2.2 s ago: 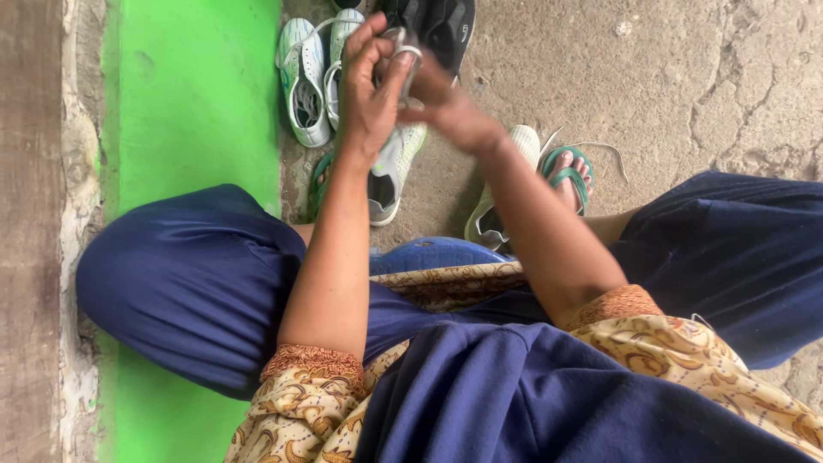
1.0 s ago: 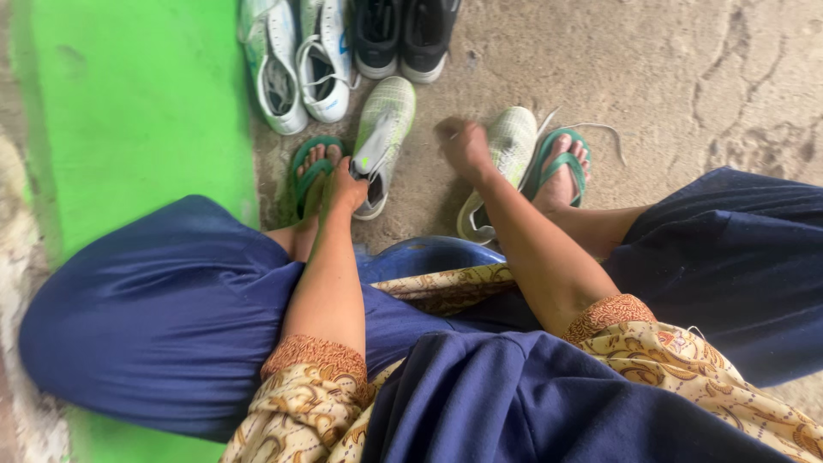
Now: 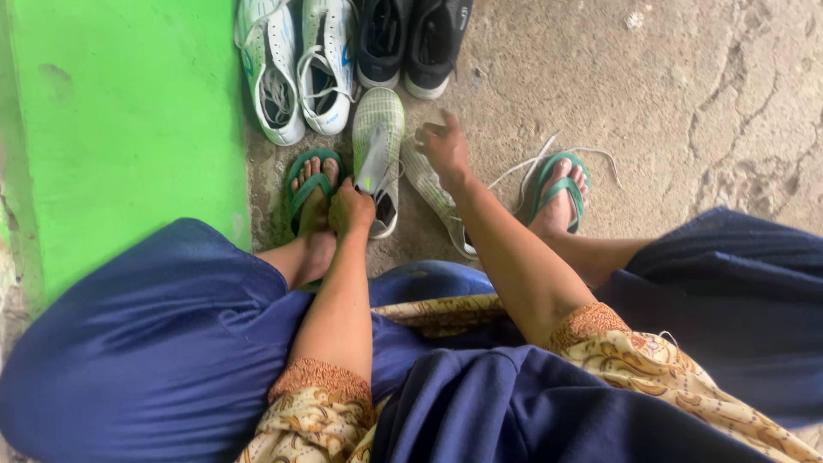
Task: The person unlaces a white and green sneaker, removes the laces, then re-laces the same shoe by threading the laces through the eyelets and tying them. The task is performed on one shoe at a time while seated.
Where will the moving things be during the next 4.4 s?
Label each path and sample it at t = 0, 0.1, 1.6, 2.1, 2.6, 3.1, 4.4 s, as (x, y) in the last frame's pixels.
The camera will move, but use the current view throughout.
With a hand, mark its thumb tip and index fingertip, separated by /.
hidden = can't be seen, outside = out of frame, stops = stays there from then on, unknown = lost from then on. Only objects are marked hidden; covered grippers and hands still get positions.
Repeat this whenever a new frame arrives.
white and green knit sneaker: (437, 197) (437, 197) (433, 137) (420, 106) (430, 61) (442, 56) (440, 100)
white and green knit sneaker: (378, 157) (378, 148) (376, 179) stops
white shoelace: (514, 167) (514, 167) (445, 174) (501, 165) (422, 152) (431, 142) (425, 180)
left hand: (360, 188)/(355, 178) (359, 182)/(355, 171) (428, 206)/(402, 149) (383, 178)/(378, 134) (385, 161)/(383, 100) (396, 159)/(391, 101) (406, 156)/(382, 118)
right hand: (424, 133)/(438, 111) (421, 101)/(438, 83) (452, 185)/(454, 164) (550, 126)/(552, 120) (432, 181)/(437, 176) (454, 127)/(452, 124) (432, 150)/(429, 155)

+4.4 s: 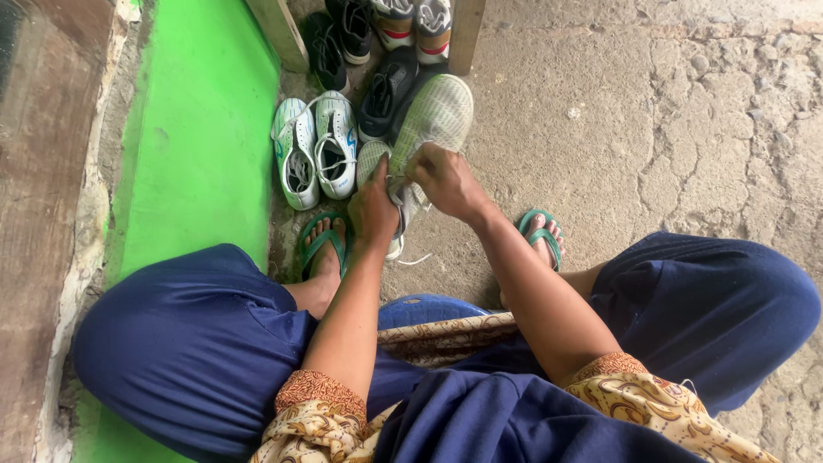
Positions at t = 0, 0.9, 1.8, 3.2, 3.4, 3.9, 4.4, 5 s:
white and green knit sneaker: (426, 141) (425, 143) (423, 157) (427, 150) (427, 159) (424, 155) (435, 163) (453, 135)
white shoelace: (409, 183) (406, 168) (400, 179) (410, 173) (415, 167) (406, 174) (408, 176) (415, 154)
left hand: (399, 182)/(381, 153) (392, 191)/(385, 163) (397, 191)/(389, 171) (392, 190)/(389, 162) (410, 190)/(399, 174) (389, 190)/(385, 166) (393, 201)/(399, 167) (413, 181)/(399, 176)
right hand: (416, 164)/(414, 170) (414, 177)/(418, 176) (413, 174)/(418, 172) (418, 168)/(415, 181) (434, 147)/(432, 156) (412, 178)/(413, 165) (423, 172)/(424, 182) (428, 150)/(424, 159)

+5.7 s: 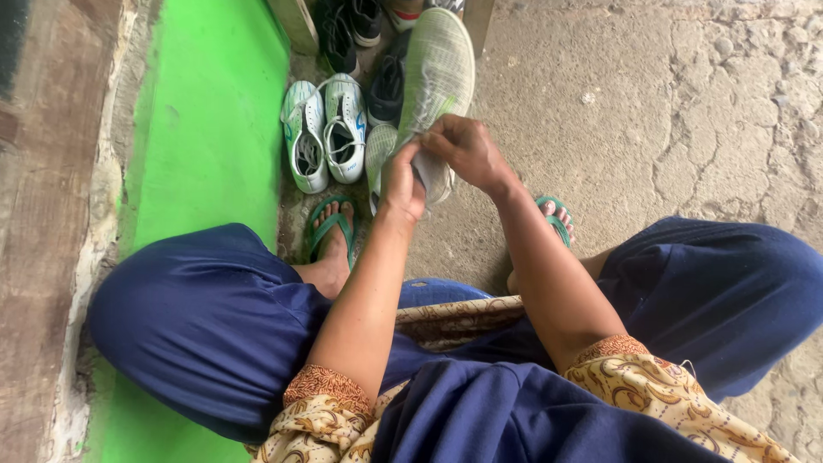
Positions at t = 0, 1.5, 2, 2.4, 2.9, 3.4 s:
white and green knit sneaker: (432, 100) (424, 90) (421, 93) (420, 107) stops
white shoelace: (423, 113) (416, 122) (413, 129) (413, 138) (408, 143) (413, 136)
left hand: (417, 142)/(428, 137) (407, 141)/(408, 139) (404, 143)/(404, 139) (403, 154)/(400, 147) (402, 160)/(403, 148) (412, 155)/(406, 142)
right hand: (429, 142)/(434, 147) (426, 146)/(427, 144) (426, 149)/(429, 148) (422, 159)/(424, 157) (422, 160)/(422, 158) (425, 153)/(423, 155)

